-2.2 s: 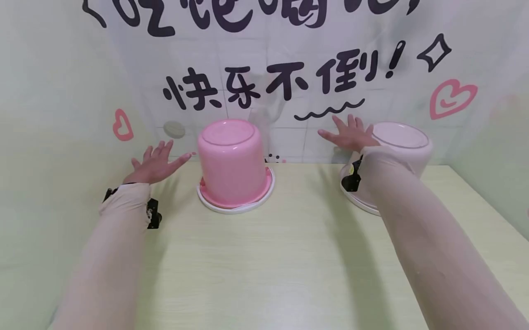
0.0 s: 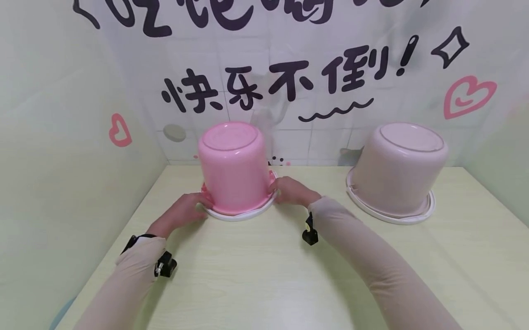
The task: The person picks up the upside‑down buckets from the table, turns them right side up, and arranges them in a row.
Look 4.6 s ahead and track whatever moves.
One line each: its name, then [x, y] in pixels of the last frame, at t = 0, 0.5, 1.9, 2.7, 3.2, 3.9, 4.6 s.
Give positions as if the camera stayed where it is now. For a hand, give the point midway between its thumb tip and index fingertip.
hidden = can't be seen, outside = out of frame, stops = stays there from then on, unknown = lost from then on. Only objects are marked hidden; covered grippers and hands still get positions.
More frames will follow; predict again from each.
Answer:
pink plastic bucket: [235, 170] [235, 169] [237, 163] [240, 161] [244, 159] [244, 152] [247, 136]
left hand: [202, 211] [206, 211] [206, 207] [207, 206] [208, 201] [211, 197] [207, 168]
right hand: [265, 198] [262, 200] [267, 192] [271, 189] [274, 190] [275, 182] [282, 149]

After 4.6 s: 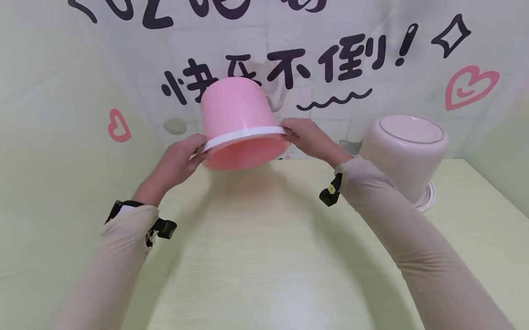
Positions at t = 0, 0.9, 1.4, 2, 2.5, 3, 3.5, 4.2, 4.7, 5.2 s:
pink plastic bucket: [241, 125] [252, 130] [253, 129] [257, 138] [259, 147] [260, 152] stops
left hand: [202, 152] [209, 119] [213, 110] [219, 117] [222, 121] [223, 121] [224, 124] [221, 133] [212, 135] [204, 137]
right hand: [274, 138] [280, 103] [280, 100] [284, 108] [286, 112] [289, 115] [291, 121] [296, 132] [300, 133] [308, 143]

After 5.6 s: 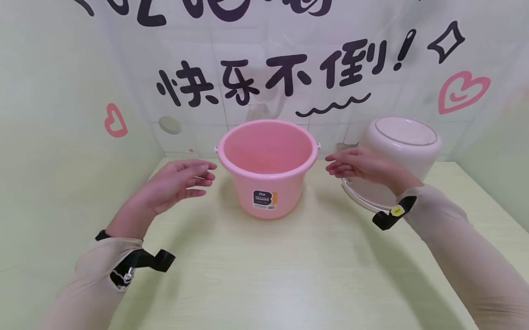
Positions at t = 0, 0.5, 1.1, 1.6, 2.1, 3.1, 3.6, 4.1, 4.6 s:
left hand: [207, 169] [273, 200] [338, 197] [353, 187] [353, 185] [359, 200] [360, 202] [360, 203] [360, 199]
right hand: [322, 160] [346, 167] [377, 174] [398, 182] [409, 188] [410, 203] stops

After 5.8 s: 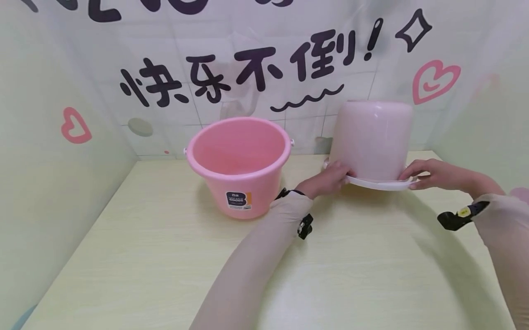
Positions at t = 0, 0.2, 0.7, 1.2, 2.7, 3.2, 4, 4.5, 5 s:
beige plastic bucket: [372, 146] [372, 143] [373, 136] [378, 130] [387, 138] [384, 137] [369, 147] [361, 162] [359, 165]
left hand: [344, 180] [345, 178] [344, 167] [347, 155] [343, 126] [332, 120] [312, 119] [301, 127] [303, 123]
right hand: [397, 185] [400, 182] [401, 177] [409, 171] [425, 130] [424, 117] [399, 122] [392, 128] [388, 129]

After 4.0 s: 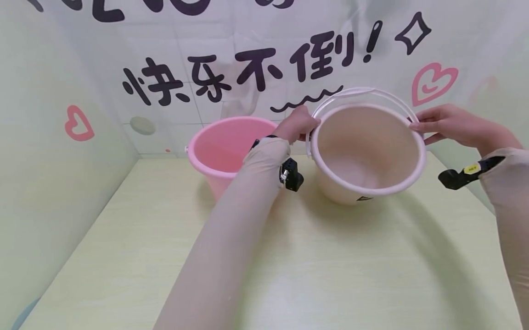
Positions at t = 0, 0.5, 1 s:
beige plastic bucket: [366, 152] [358, 166] [356, 169]
left hand: [309, 122] [299, 129] [302, 125]
right hand: [397, 129] [390, 134] [385, 135]

